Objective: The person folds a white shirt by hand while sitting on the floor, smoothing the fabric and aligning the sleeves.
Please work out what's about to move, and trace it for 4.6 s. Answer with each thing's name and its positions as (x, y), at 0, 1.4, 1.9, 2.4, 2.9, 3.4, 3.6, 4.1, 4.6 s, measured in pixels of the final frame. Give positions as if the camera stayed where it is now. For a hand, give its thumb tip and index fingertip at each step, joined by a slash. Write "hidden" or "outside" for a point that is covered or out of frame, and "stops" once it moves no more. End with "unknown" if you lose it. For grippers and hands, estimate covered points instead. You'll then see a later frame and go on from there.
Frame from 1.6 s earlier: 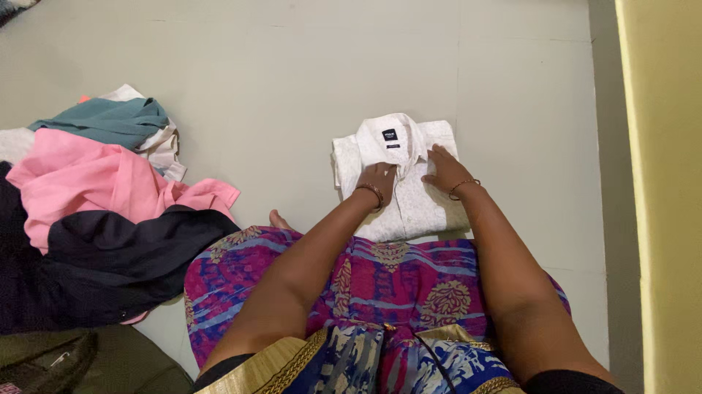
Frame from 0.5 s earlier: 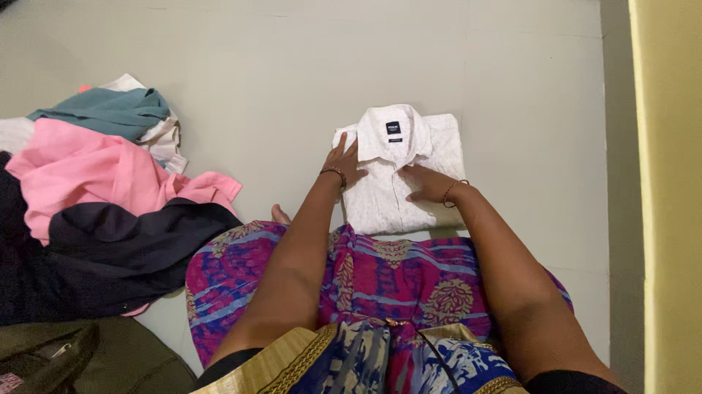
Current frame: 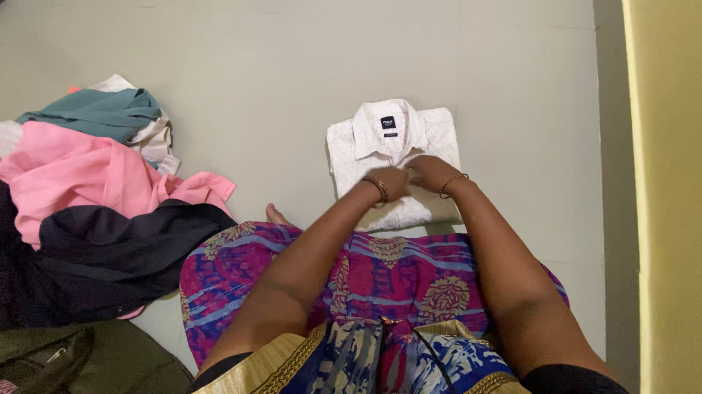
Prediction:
white collared shirt: (395, 169) (400, 154) (399, 155) (403, 155) (399, 164) (400, 168) (401, 168) (402, 166) (406, 164)
left hand: (409, 196)/(404, 182) (358, 199)/(347, 194) (382, 170)/(374, 146) (386, 170)/(378, 143) (381, 158)/(366, 148) (372, 147)/(367, 135) (374, 146)/(364, 125) (377, 143)/(368, 118) (380, 142)/(370, 116)
right hand: (407, 185)/(401, 166) (439, 195)/(453, 207) (405, 165)/(408, 143) (409, 152)/(429, 130) (419, 145)/(430, 150) (417, 145)/(430, 144) (417, 144)/(428, 123) (423, 140)/(434, 118) (418, 137)/(432, 114)

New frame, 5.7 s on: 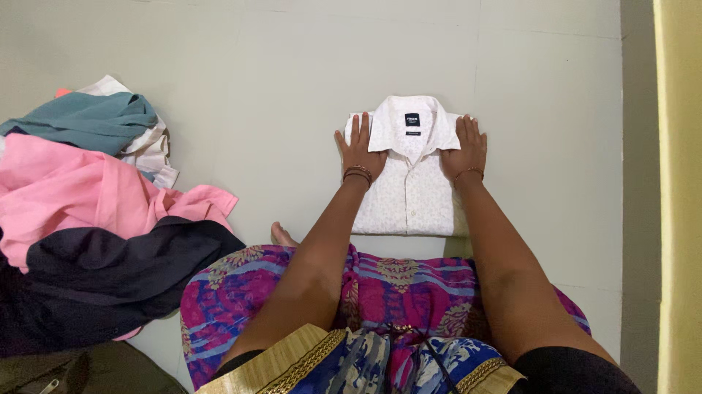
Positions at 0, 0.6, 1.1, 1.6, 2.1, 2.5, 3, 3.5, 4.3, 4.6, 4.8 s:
white collared shirt: (412, 171) (406, 170) (410, 168) (410, 154) (410, 152) (408, 142) (403, 146) (406, 149) (411, 169) stops
left hand: (384, 150)/(376, 125) (397, 174)/(391, 153) (382, 161)/(372, 135) (404, 167)/(388, 144) (401, 175)/(396, 150) (397, 165)/(393, 138) (368, 164)/(363, 141) (400, 181)/(402, 168) (420, 228)/(426, 207) (424, 229)/(411, 225) (427, 230)/(413, 226)
right hand: (441, 143)/(461, 117) (412, 164)/(422, 150) (438, 157)/(455, 134) (418, 156)/(437, 134) (407, 168)/(416, 148) (416, 163)/(420, 141) (428, 166)/(433, 143) (421, 174)/(426, 169) (415, 178)/(424, 154) (421, 164)/(435, 168) (423, 159)/(436, 168)

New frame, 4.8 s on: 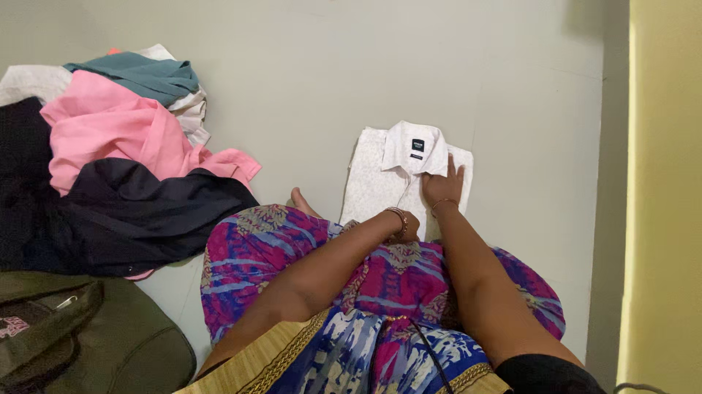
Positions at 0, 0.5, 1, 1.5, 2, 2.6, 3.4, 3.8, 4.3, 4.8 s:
white collared shirt: (407, 183) (396, 182) (412, 176) (411, 178) (411, 172) (410, 171) (407, 170) (408, 170) (398, 171) (406, 172)
left hand: (417, 242)/(404, 236) (410, 246)/(398, 240) (375, 167)/(375, 150) (379, 160)/(384, 138) (378, 147)/(382, 125) (414, 189)/(416, 163) (411, 189)/(415, 164) (411, 189)/(414, 165) (401, 192)/(404, 168) (365, 169)/(349, 153)
right hand: (424, 173)/(434, 184) (436, 157)/(447, 144) (421, 168)/(426, 165) (418, 164)/(425, 161) (420, 159)/(430, 158) (419, 158)/(426, 156) (446, 147)/(458, 132) (452, 160)/(466, 147) (437, 170)/(458, 171) (440, 175)/(447, 183)

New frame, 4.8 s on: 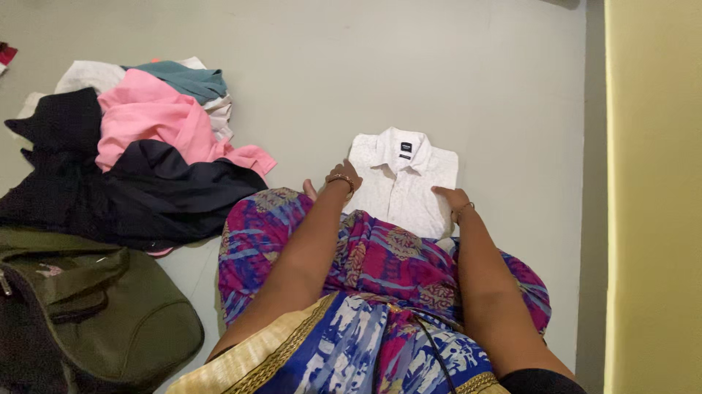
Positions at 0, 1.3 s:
white collared shirt: (400, 184) (411, 172)
left hand: (362, 179)/(348, 164) (385, 168)/(375, 147)
right hand: (432, 188)/(438, 197) (433, 180)/(450, 163)

